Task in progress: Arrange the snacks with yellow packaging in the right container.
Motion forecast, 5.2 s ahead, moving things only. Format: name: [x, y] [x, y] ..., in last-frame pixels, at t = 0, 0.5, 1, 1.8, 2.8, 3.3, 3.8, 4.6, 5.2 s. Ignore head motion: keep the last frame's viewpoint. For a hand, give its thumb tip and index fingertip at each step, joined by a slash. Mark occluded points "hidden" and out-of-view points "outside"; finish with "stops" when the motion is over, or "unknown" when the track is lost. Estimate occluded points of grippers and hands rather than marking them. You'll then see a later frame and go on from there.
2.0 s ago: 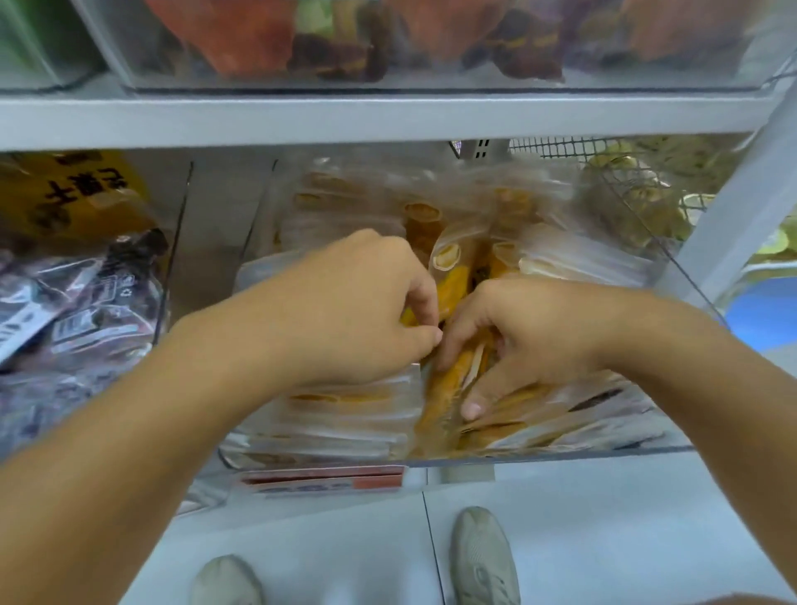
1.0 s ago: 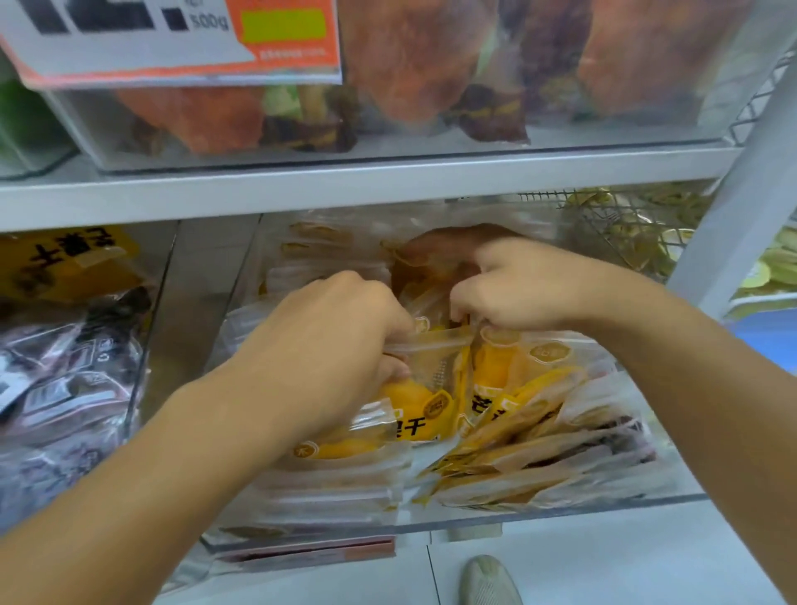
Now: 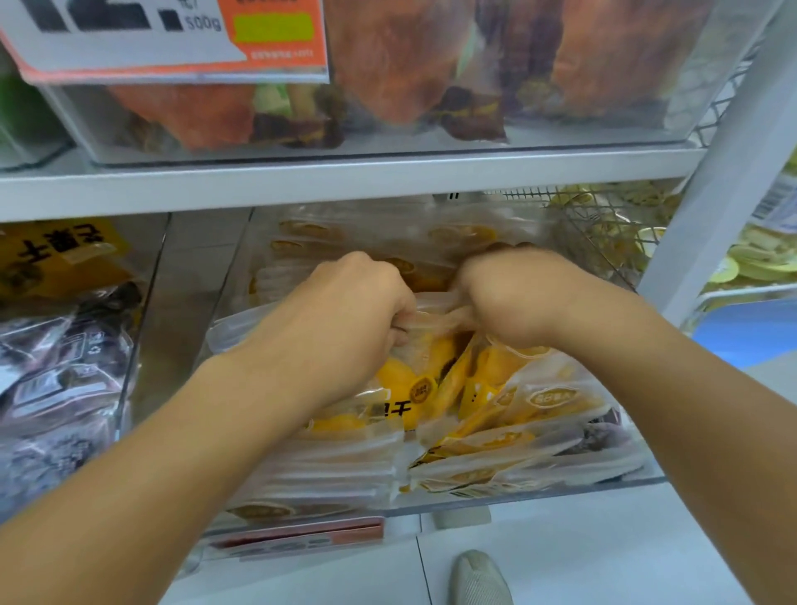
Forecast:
yellow dried mango packet: [405, 378] [392, 363] hidden hidden hidden hidden hidden hidden hidden
yellow dried mango packet: hidden hidden [426, 316] [416, 316] [449, 331] [448, 364] [435, 344] [419, 334] [442, 362]
left hand: [403, 326]/[381, 338] [414, 308]/[384, 243] [409, 346]/[386, 297] [426, 339]/[404, 302] [443, 377]/[419, 366] [436, 338]/[397, 344] [416, 360]/[408, 314] [419, 346]/[417, 339] [500, 464]/[470, 321]
right hand: [434, 323]/[480, 322] [465, 297]/[428, 291] [465, 282]/[456, 280] [433, 313]/[429, 250] [460, 308]/[451, 308] [446, 355]/[442, 365] [434, 353]/[419, 275] [447, 309]/[396, 212] [546, 405]/[529, 385]

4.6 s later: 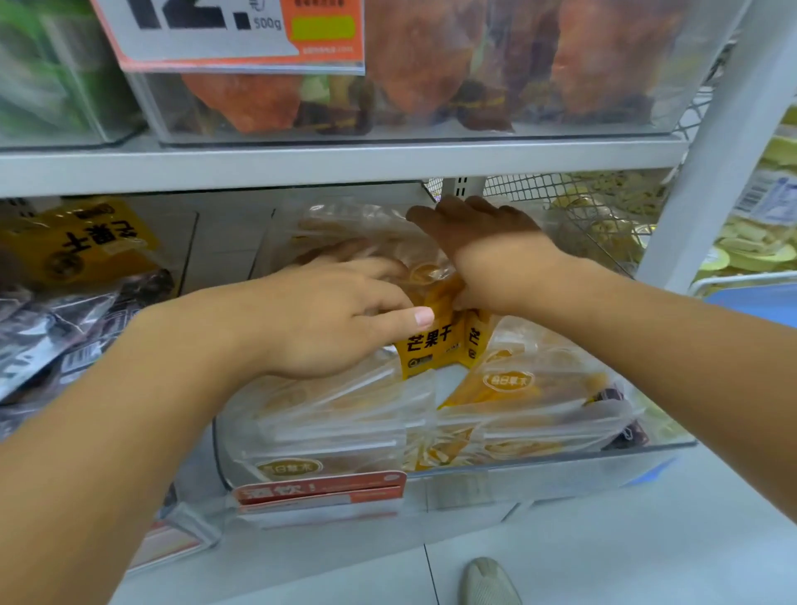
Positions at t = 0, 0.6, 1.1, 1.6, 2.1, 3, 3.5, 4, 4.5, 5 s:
yellow dried mango packet: [430, 318] [456, 332] [419, 311] hidden hidden hidden hidden hidden hidden hidden
yellow dried mango packet: hidden [524, 340] [462, 371] [461, 360] [448, 360] [424, 358] [433, 330] [444, 352] [451, 346] [443, 341]
left hand: [435, 316]/[429, 321] [513, 412]/[479, 300] [464, 355]/[441, 270] [440, 354]/[425, 252] [414, 320]/[396, 255] [383, 305]/[372, 269] [405, 306]/[368, 281] [413, 304]/[403, 312] [413, 302]/[392, 296] [379, 295]/[403, 298]
right hand: [455, 300]/[406, 209] [552, 369]/[535, 358] [426, 328]/[478, 298] [442, 314]/[492, 295] [433, 379]/[411, 284] [395, 340]/[416, 290] [485, 297]/[458, 273] [426, 357]/[412, 302] [439, 325]/[492, 296] [444, 328]/[487, 315]

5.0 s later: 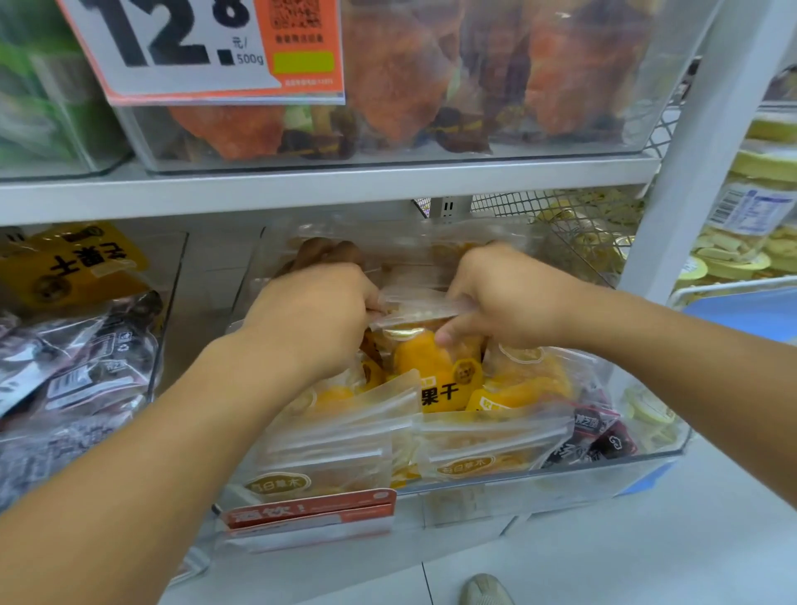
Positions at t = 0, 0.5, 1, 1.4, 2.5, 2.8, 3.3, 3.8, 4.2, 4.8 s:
bunch of yellow dried mango packets: [523, 378] [523, 378] [523, 378] [523, 378] [523, 378] [523, 378] [514, 382] [517, 384] [525, 388] [568, 355]
stack of yellow dried mango packets: [488, 449] [488, 449] [488, 449] [462, 441] [423, 358] [436, 362] [449, 361] [438, 364] [430, 376] [435, 383]
dark purple snack packet: hidden hidden hidden hidden [547, 434] [547, 434] [547, 434] [547, 434] [490, 434] [440, 461]
left hand: [369, 312]/[392, 313] [378, 320]/[391, 334] [437, 319]/[399, 329] [423, 482]/[395, 400] [406, 467]/[354, 438] [412, 394]/[417, 369] [428, 393]/[438, 349] [387, 377]/[453, 303] [395, 394]/[445, 327] [426, 433]/[440, 323]
right hand: [433, 342]/[475, 328] [409, 382]/[426, 330] [434, 337]/[442, 271] [459, 449]/[487, 425] [430, 376]/[429, 306] [437, 352]/[448, 289] [521, 367]/[536, 290] [538, 351]/[573, 291] [524, 332]/[597, 321] [617, 297]/[611, 288]

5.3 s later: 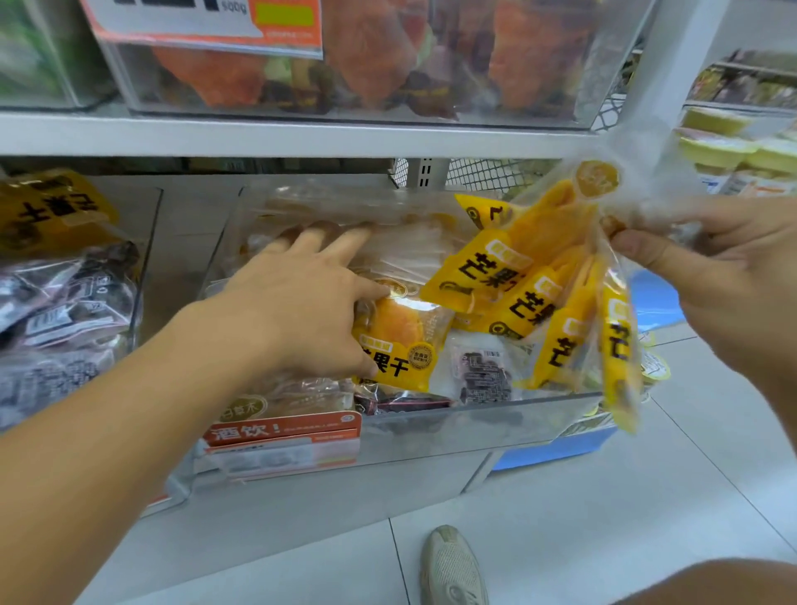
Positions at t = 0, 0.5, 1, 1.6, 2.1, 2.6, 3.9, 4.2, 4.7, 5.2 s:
bunch of yellow dried mango packets: [548, 274] [506, 285] [496, 301] [437, 344] [445, 335] [415, 342] [415, 344] [419, 340] [422, 339] [414, 341]
stack of yellow dried mango packets: [401, 334] [398, 345] [385, 352] hidden hidden hidden hidden hidden hidden hidden
left hand: [390, 367]/[404, 278] [391, 364]/[400, 283] [388, 365]/[397, 287] [411, 369]/[367, 267] [414, 366]/[376, 266] [400, 345]/[343, 263] [375, 328]/[332, 346] [420, 320]/[378, 339] [421, 340]/[384, 352] [402, 336]/[374, 332]
right hand: [613, 236]/[611, 199] [570, 234]/[568, 202] [493, 261]/[505, 275] [416, 297]/[423, 230] [460, 378]/[504, 264] [422, 379]/[413, 271] [429, 302]/[433, 314] [470, 279]/[485, 287] [454, 256]/[451, 252] [447, 263]/[450, 269]

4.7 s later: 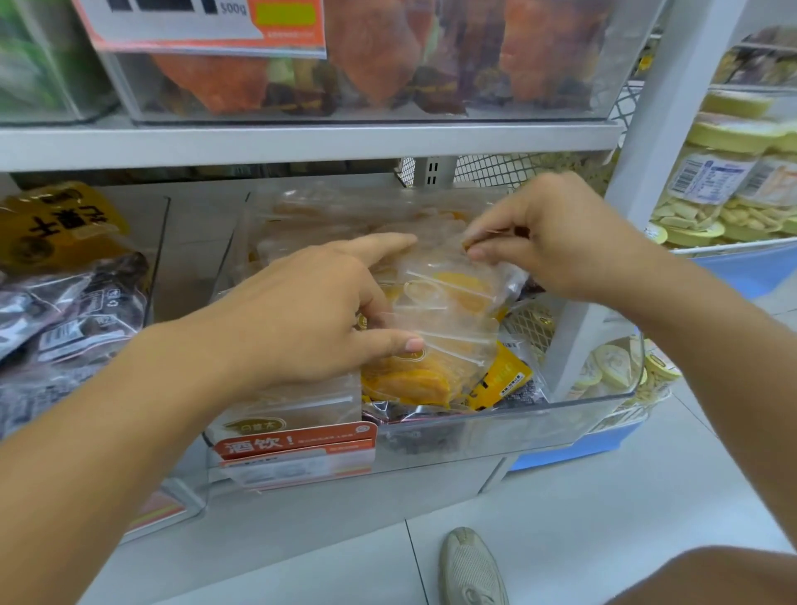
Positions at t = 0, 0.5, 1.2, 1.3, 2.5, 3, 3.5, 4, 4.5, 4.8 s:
bunch of yellow dried mango packets: [436, 343] [428, 346] [427, 352] [425, 353] [413, 345] [426, 356] [428, 363] [440, 375] [420, 372] [421, 371]
dark purple snack packet: [405, 414] [405, 414] [405, 414] [405, 414] [413, 422] [586, 351] [546, 373] stops
left hand: [435, 346]/[398, 358] [415, 340]/[386, 338] [420, 351]/[398, 351] [421, 342]/[383, 345] [400, 289]/[371, 314] [409, 325]/[368, 334] [437, 359]/[402, 313] [448, 402]/[435, 375] [385, 361]/[367, 332] [380, 320]/[386, 294]
right hand: [467, 256]/[463, 252] [460, 263]/[463, 269] [426, 290]/[452, 300] [410, 308]/[437, 309] [410, 411]/[426, 411] [592, 337]/[622, 342] [483, 331]/[487, 336] [402, 322]/[392, 330] [433, 369]/[437, 352] [444, 364]/[409, 344]

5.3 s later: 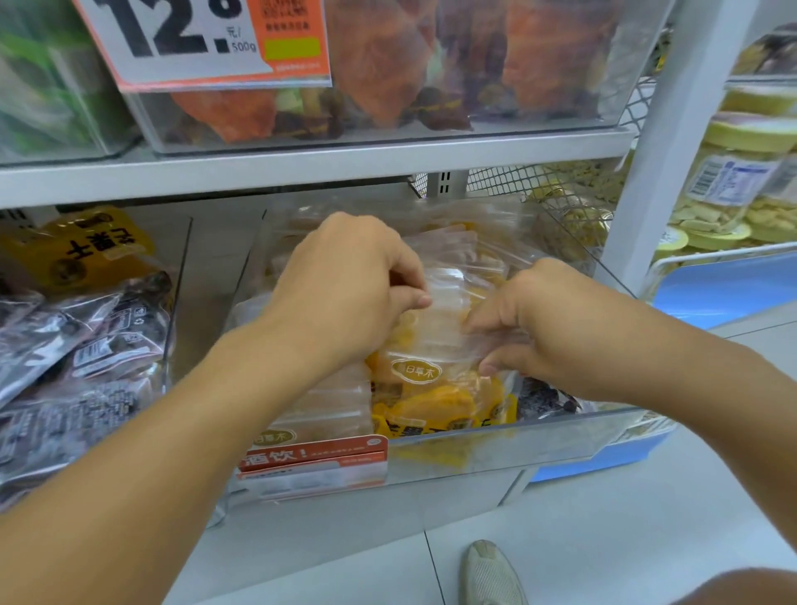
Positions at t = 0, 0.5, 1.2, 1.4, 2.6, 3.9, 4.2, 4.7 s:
bunch of yellow dried mango packets: [436, 374] [447, 377] [444, 377] [445, 377] [447, 382] [466, 398] [460, 402] [443, 404]
left hand: [439, 295]/[432, 295] [480, 346]/[437, 236] [458, 346]/[396, 248] [464, 344]/[405, 242] [491, 335]/[437, 236] [483, 391]/[439, 388] [459, 333]/[421, 313] [407, 304]/[405, 310]
right hand: [473, 370]/[492, 356] [497, 267]/[494, 289] [457, 269]/[466, 262] [467, 282]/[467, 288] [466, 252]/[470, 293] [467, 321]/[453, 354] [510, 344]/[513, 366] [462, 352]/[517, 392]

